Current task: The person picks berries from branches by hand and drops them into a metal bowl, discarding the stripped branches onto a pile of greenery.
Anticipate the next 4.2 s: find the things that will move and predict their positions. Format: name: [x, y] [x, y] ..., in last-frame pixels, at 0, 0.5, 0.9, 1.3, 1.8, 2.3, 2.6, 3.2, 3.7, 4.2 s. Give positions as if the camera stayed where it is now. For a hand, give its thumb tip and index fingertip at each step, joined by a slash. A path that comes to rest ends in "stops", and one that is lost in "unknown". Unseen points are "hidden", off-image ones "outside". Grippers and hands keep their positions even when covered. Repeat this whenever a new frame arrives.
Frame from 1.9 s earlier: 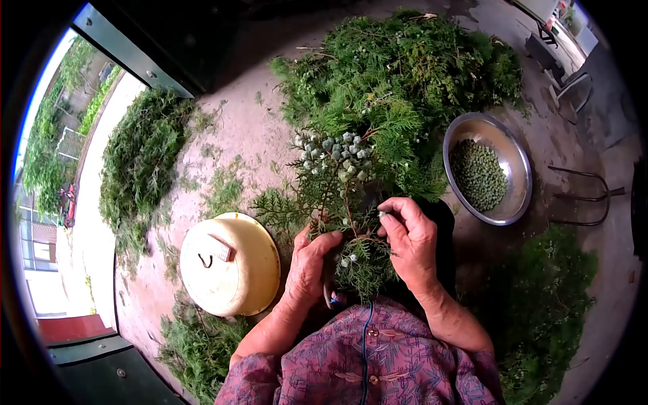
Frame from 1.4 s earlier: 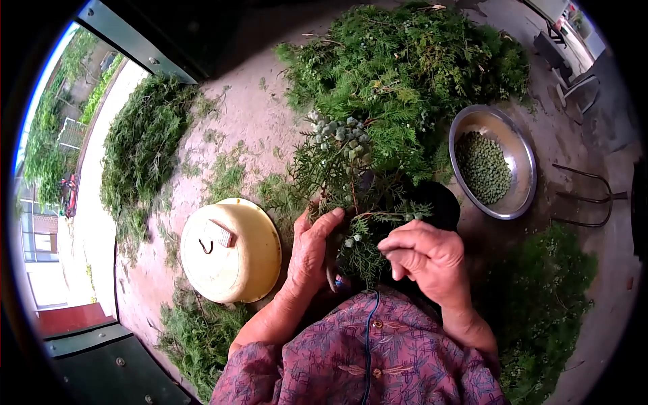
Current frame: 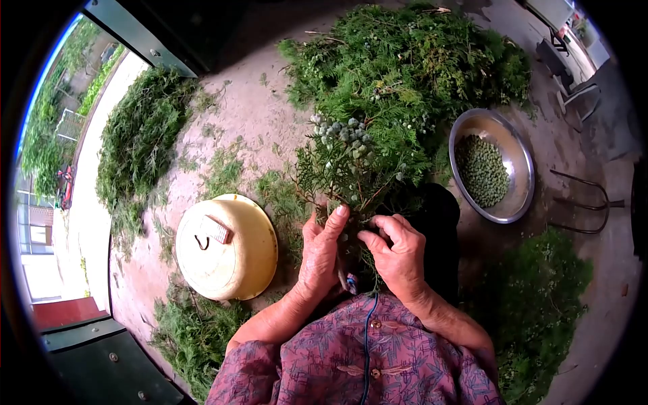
cypress branch with berries: [346, 177] [352, 180] [361, 185] [345, 189] [348, 181] [344, 187] [351, 187] stops
left hand: [344, 208]/[346, 202] [346, 209]/[344, 207] [360, 216]/[354, 204] [347, 212]/[346, 204] [344, 210]/[350, 209] [345, 215]/[351, 202] [364, 233]/[350, 197] stops
right hand: [363, 232]/[373, 221] [371, 228]/[382, 224] [389, 224]/[393, 222] [431, 216]/[433, 213] [354, 249]/[354, 234] [408, 227]/[402, 220] [402, 218]/[400, 216] [375, 219]/[370, 192] [387, 218]/[390, 202] [389, 225]/[387, 208]

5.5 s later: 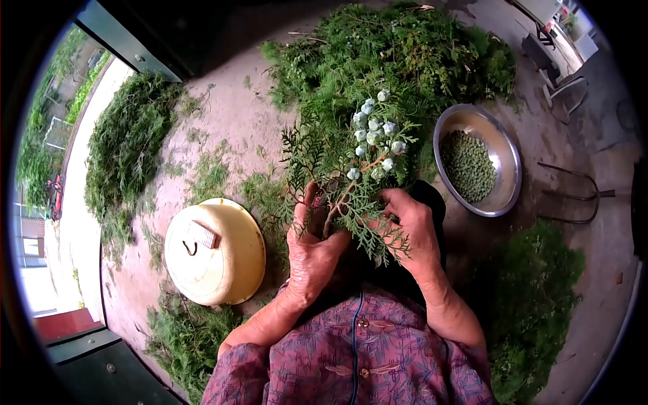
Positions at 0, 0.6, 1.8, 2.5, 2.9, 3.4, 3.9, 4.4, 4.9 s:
cypress branch with berries: [349, 180] [349, 183] [393, 212] [392, 199] [383, 197] [388, 194] [378, 203] [393, 196] [410, 210]
left hand: [347, 231]/[312, 180] [345, 234]/[313, 184] [368, 260]/[360, 217] [414, 241]/[397, 229] [401, 234]/[393, 228] [389, 222]/[389, 231] [340, 203]/[333, 189] [375, 219]/[372, 218] [350, 215]/[357, 188]
right hand: [365, 216]/[375, 197] [387, 208]/[384, 206] [482, 195]/[462, 177] [442, 195]/[415, 186] [433, 196]/[406, 188] [408, 214]/[400, 191] [387, 233]/[384, 198] [399, 226]/[386, 218] [531, 176]/[517, 166]

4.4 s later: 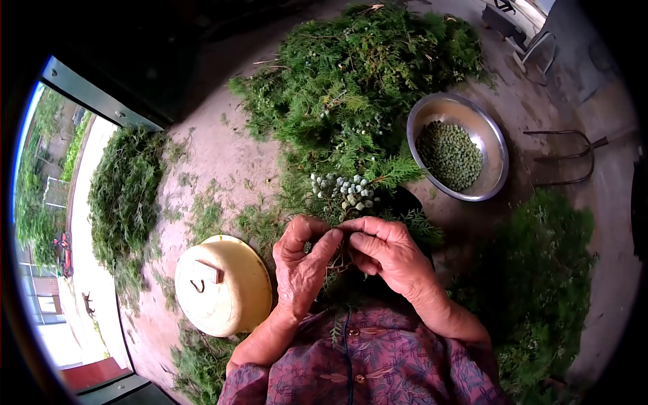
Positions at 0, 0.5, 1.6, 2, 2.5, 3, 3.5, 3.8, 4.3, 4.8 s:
cypress branch with berries: [341, 211] [361, 221] [338, 208] [344, 212] [346, 220] [351, 224] [349, 215] [348, 213] [352, 216] [352, 218]
left hand: [331, 235]/[327, 235] [303, 237]/[300, 213] [355, 242]/[358, 218] [356, 239]/[353, 231] [347, 245]/[347, 241] [327, 232]/[323, 226] [346, 237]/[341, 228] [353, 242]/[349, 233] [353, 248]/[349, 242] [354, 253]/[352, 245]
right hand: [354, 237]/[341, 232] [505, 151]/[489, 144] [375, 227]/[377, 208] [366, 238]/[367, 214] [387, 233]/[379, 230] [498, 163]/[489, 153] [368, 226]/[369, 202] [365, 224]/[371, 207] [399, 215]/[388, 207] [396, 222]/[389, 212]

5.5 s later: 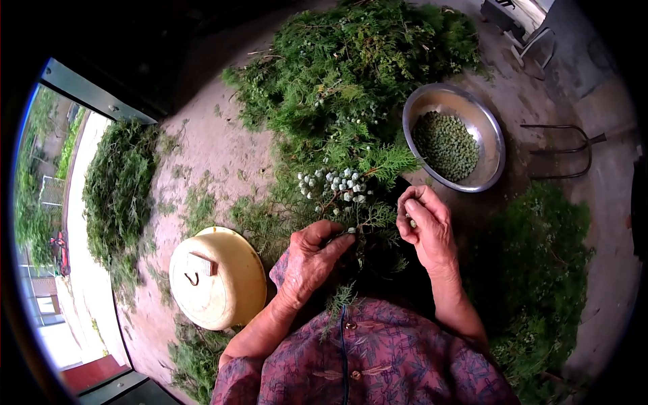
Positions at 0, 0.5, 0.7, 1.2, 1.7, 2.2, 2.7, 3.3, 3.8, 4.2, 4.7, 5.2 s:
cypress branch with berries: [344, 208] [345, 208] [347, 212] [339, 221] [343, 220] [337, 224] [332, 216] [325, 219] [331, 217] [334, 218] [336, 220] [340, 224]
left hand: [349, 241]/[347, 237] [352, 252]/[349, 244] [360, 280]/[365, 266] [309, 310]/[309, 305] [327, 238]/[314, 233] [309, 243]/[307, 235] [306, 249]/[309, 232] [313, 238]/[312, 227] [322, 226]/[314, 223] [320, 221]/[320, 221] [329, 222]/[326, 213] [333, 223]/[330, 217]
right hand: [409, 201]/[404, 200] [387, 223]/[382, 222] [442, 175]/[437, 173] [426, 168]/[414, 163] [327, 282]/[316, 278] [338, 277]/[330, 266] [335, 238]/[308, 223] [331, 217]/[329, 211] [323, 215]/[329, 204] [347, 199]/[342, 198] [331, 208]/[334, 206] [340, 207]/[336, 201]

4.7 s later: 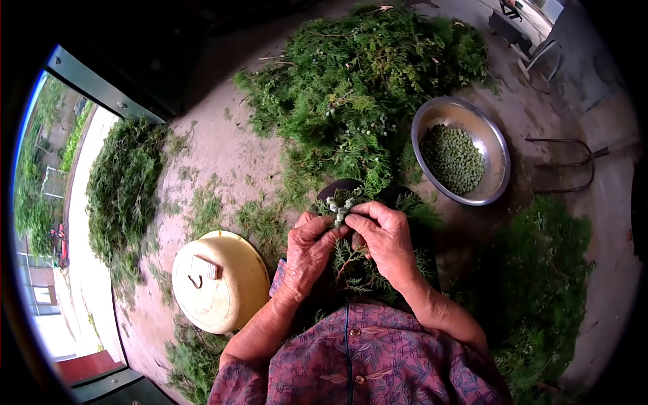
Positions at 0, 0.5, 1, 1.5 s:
cypress branch with berries: [349, 231] [353, 235] [361, 237] [365, 241]
left hand: [343, 232]/[339, 224] [347, 234]/[344, 228] [351, 240]/[347, 232] [354, 244]/[351, 238]
right hand: [347, 220]/[349, 218] [356, 219]/[352, 213] [399, 189]/[391, 191] [375, 215]/[375, 219]

